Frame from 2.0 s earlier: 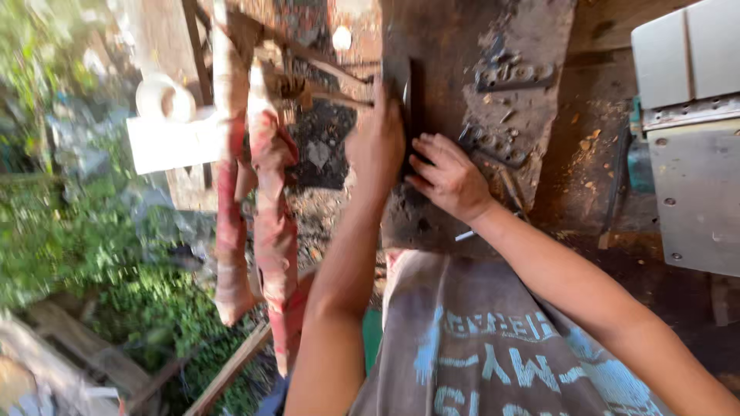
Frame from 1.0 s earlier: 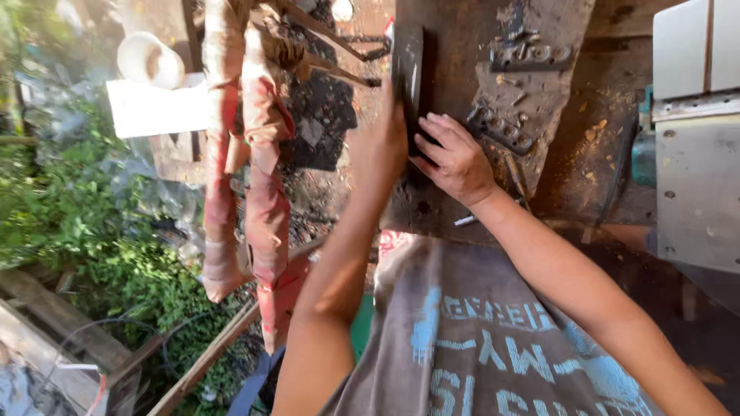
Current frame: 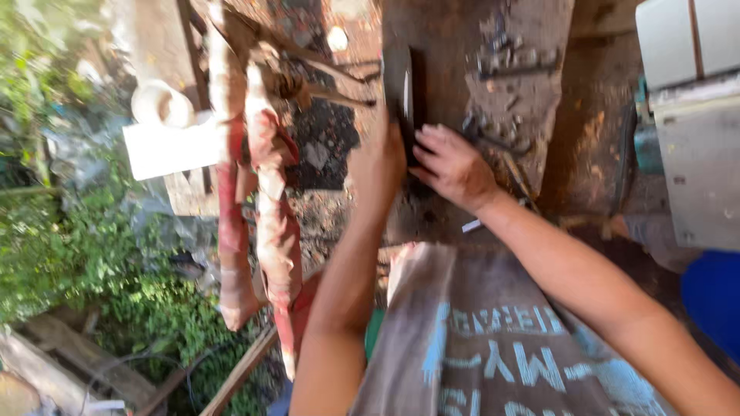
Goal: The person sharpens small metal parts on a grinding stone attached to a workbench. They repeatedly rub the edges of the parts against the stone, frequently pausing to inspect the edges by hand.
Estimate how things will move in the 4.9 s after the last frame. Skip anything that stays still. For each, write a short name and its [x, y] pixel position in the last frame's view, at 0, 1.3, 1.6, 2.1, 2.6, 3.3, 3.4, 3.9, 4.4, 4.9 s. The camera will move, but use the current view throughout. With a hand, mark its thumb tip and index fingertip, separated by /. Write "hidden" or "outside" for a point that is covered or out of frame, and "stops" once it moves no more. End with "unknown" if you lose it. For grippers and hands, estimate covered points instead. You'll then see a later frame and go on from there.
flat metal planer blade: [392, 104] [396, 60] [395, 68] [397, 72] [406, 124] [402, 62] [402, 80] [400, 57] [400, 96] [407, 96]
left hand: [396, 116]/[386, 87] [398, 94]/[383, 63] [397, 96]/[383, 66] [403, 87]/[390, 57] [407, 110]/[395, 81] [408, 83]/[394, 56] [406, 95]/[390, 65] [405, 86]/[389, 55] [405, 90]/[390, 57] [410, 96]/[393, 63]
right hand: [418, 171]/[419, 151] [426, 167]/[428, 148] [427, 168]/[429, 149] [429, 166]/[431, 147] [432, 163]/[434, 144] [431, 167]/[434, 151] [432, 165]/[434, 147] [430, 167]/[433, 149] [434, 162]/[437, 143] [434, 157]/[437, 136]

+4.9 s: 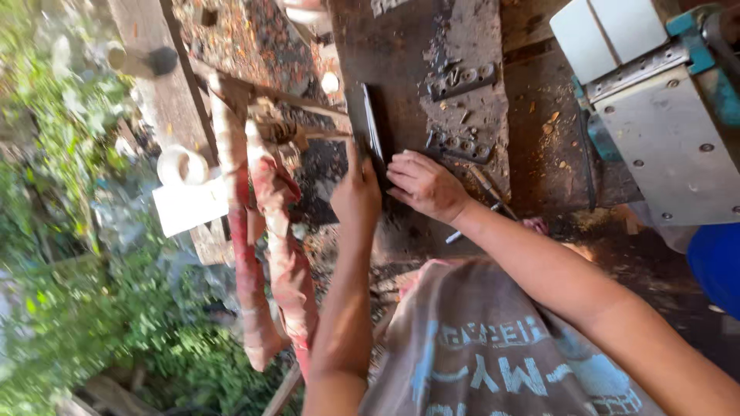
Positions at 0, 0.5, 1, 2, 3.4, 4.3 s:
flat metal planer blade: [361, 150] [343, 127] [356, 126] [360, 133] [358, 128] [362, 113]
right hand: [393, 196]/[389, 178] [387, 207]/[384, 192] [387, 203]/[383, 188] [393, 209]/[388, 196] [394, 202]/[390, 187] [393, 198]/[388, 184]

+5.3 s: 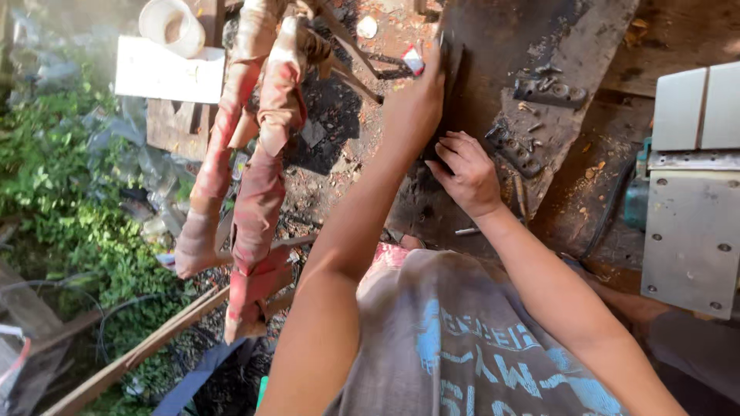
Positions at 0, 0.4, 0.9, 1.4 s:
flat metal planer blade: [443, 60] [369, 213] [351, 243] [336, 281]
left hand: [437, 86]/[430, 50] [352, 204]/[367, 201] [333, 264]/[347, 250] [317, 291]/[320, 271]
right hand: [432, 165]/[440, 149] [409, 186]/[400, 164] [370, 242]/[364, 238] [354, 289]/[345, 276]

